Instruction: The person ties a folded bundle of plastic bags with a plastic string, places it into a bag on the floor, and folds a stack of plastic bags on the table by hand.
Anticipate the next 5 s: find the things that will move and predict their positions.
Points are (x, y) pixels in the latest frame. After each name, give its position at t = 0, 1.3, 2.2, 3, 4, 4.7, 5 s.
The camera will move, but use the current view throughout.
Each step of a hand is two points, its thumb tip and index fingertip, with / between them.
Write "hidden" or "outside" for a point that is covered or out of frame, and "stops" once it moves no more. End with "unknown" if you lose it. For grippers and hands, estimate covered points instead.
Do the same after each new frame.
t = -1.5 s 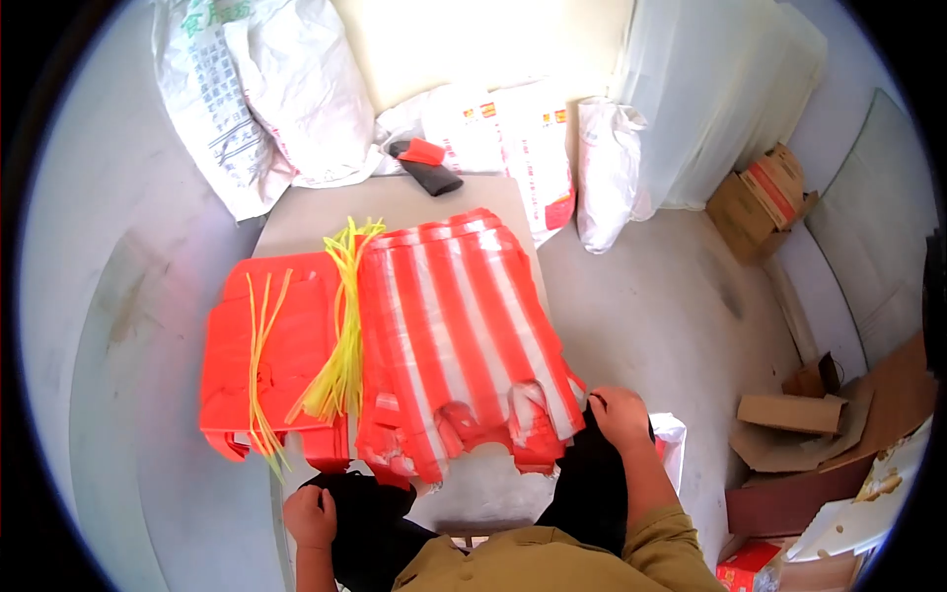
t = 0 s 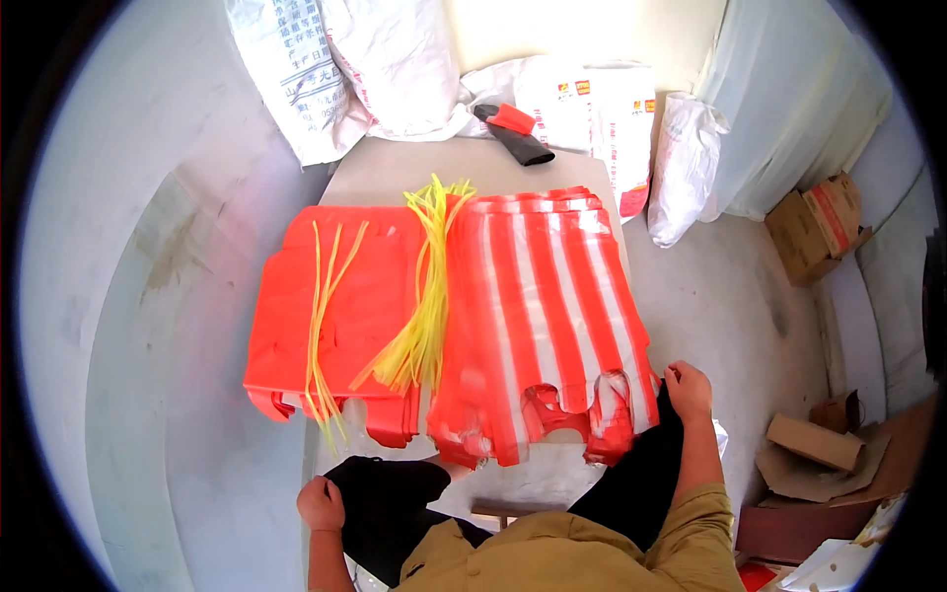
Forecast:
left hand: (329, 482)/(329, 487) (347, 476)/(342, 483) (350, 474)/(346, 482) (358, 472)/(354, 478) (554, 389)/(556, 375) (470, 344)/(469, 329) (481, 347)/(466, 328)
right hand: (669, 370)/(671, 370) (685, 408)/(687, 403) (696, 412)/(698, 408) (585, 397)/(576, 384) (597, 405)/(591, 366) (595, 336)/(588, 340) (598, 333)/(587, 333)

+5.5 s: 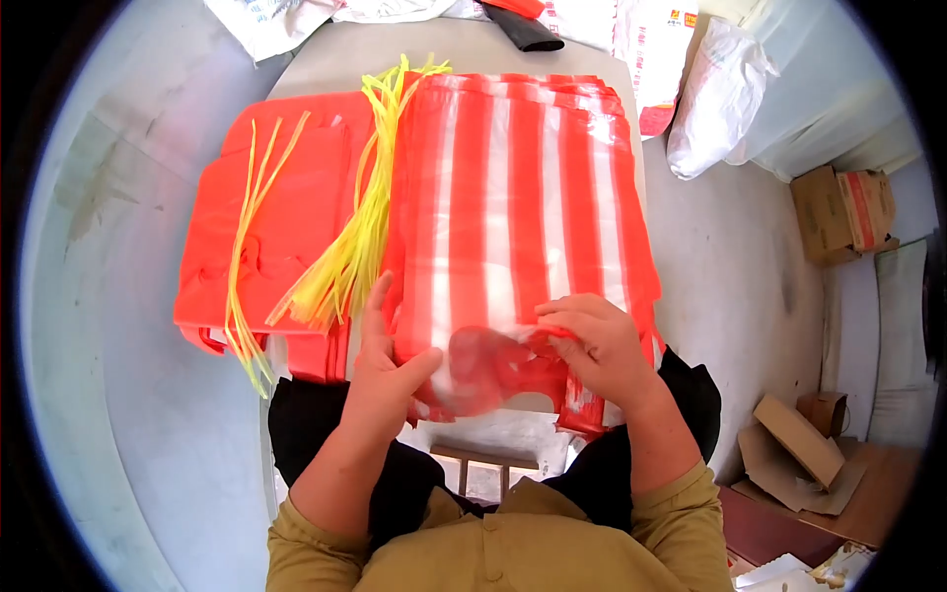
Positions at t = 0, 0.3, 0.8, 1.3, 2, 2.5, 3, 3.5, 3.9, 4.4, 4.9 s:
bundle of red-and-white striped plastic bags: (518, 222) (528, 228) (543, 218) (534, 211) (540, 210) (542, 206) (541, 208) (543, 211) (533, 211) stops
left hand: (437, 357)/(391, 281) (429, 390)/(394, 304) (505, 320)/(508, 268) (508, 320)/(519, 307) (518, 330)/(522, 316) (513, 316)/(528, 297) (515, 315)/(520, 299) (511, 353)/(522, 340) (511, 362)/(527, 343) (507, 365)/(514, 353) (517, 350)/(524, 343)
right hand: (550, 331)/(545, 320) (543, 370)/(534, 367) (551, 385)/(546, 382) (545, 373)/(543, 367) (628, 291)/(625, 272) (651, 285)/(649, 256) (640, 317)/(635, 273) (617, 334)/(595, 331) (577, 329)/(557, 307) (550, 321)/(539, 295) (540, 323)/(532, 291)

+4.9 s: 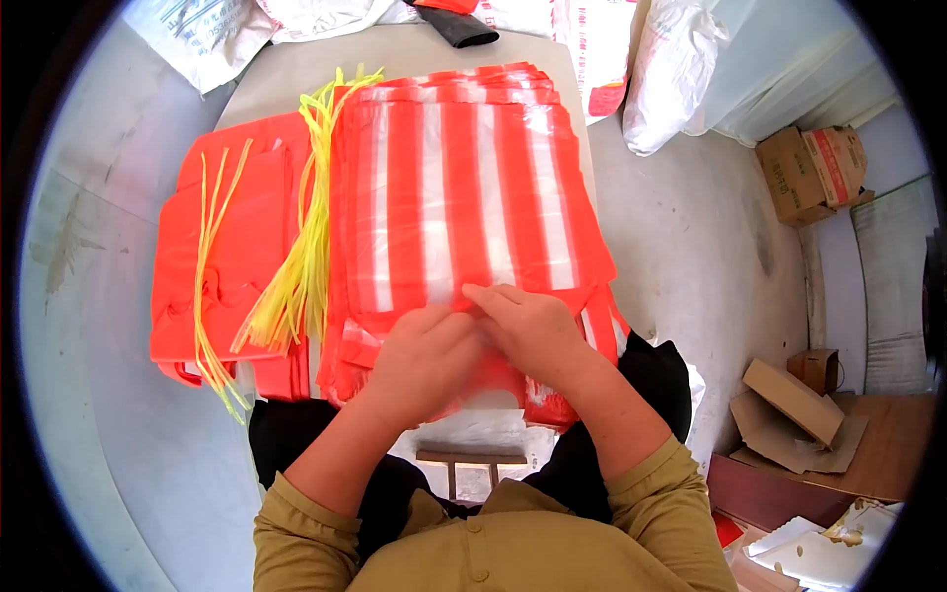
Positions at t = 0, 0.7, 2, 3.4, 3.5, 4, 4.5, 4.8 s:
bundle of red-and-white striped plastic bags: (466, 207) (463, 207) (473, 247) (463, 245) (464, 244) (468, 246) (472, 246) (476, 250)
left hand: (464, 352)/(470, 344) (461, 321)/(455, 312) (425, 361)/(419, 330) (363, 320)/(346, 289) (366, 330)/(350, 292) (358, 337)/(346, 301) (368, 343)/(351, 299) (357, 344)/(349, 303)
right hand: (485, 322)/(473, 291) (497, 339)/(481, 318) (519, 328)/(528, 329) (582, 278)/(581, 261) (582, 280)/(582, 263) (586, 280)/(583, 265) (599, 295)/(595, 264) (604, 322)/(597, 276)

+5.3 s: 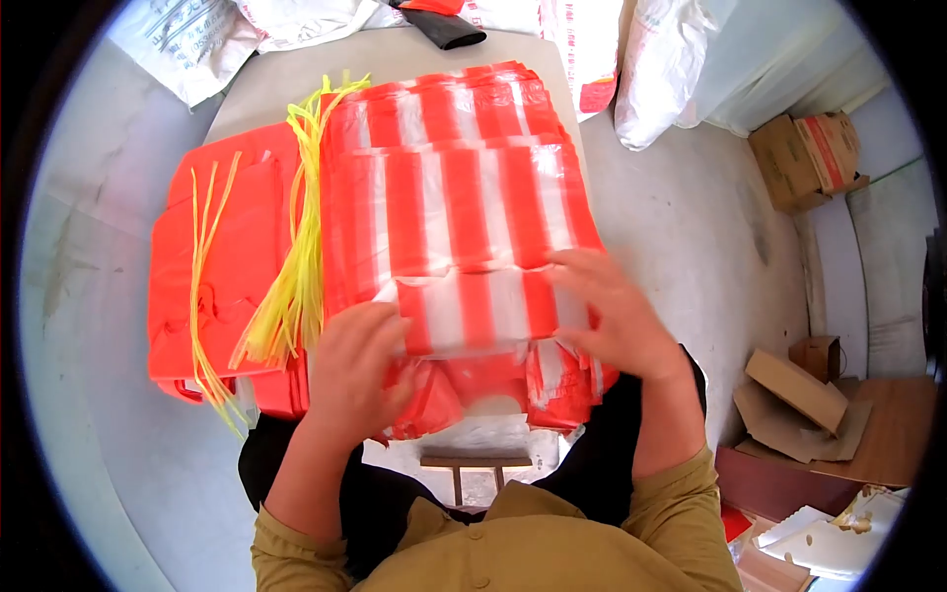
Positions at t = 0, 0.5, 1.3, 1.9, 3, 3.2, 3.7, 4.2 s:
bundle of red-and-white striped plastic bags: (466, 252) (467, 254) (465, 271) stops
left hand: (396, 359)/(407, 320) (409, 343)/(426, 295) (373, 324)/(374, 315) (358, 299)/(337, 250) (372, 327)/(384, 283) (372, 330)/(385, 281) (366, 326)/(378, 282) (358, 320)/(373, 282)
right hand: (567, 324)/(552, 270) (517, 344)/(486, 286) (570, 329)/(555, 301) (578, 255)/(578, 241) (538, 323)/(516, 263) (543, 321)/(516, 263) (543, 320)/(521, 259) (548, 312)/(527, 259)

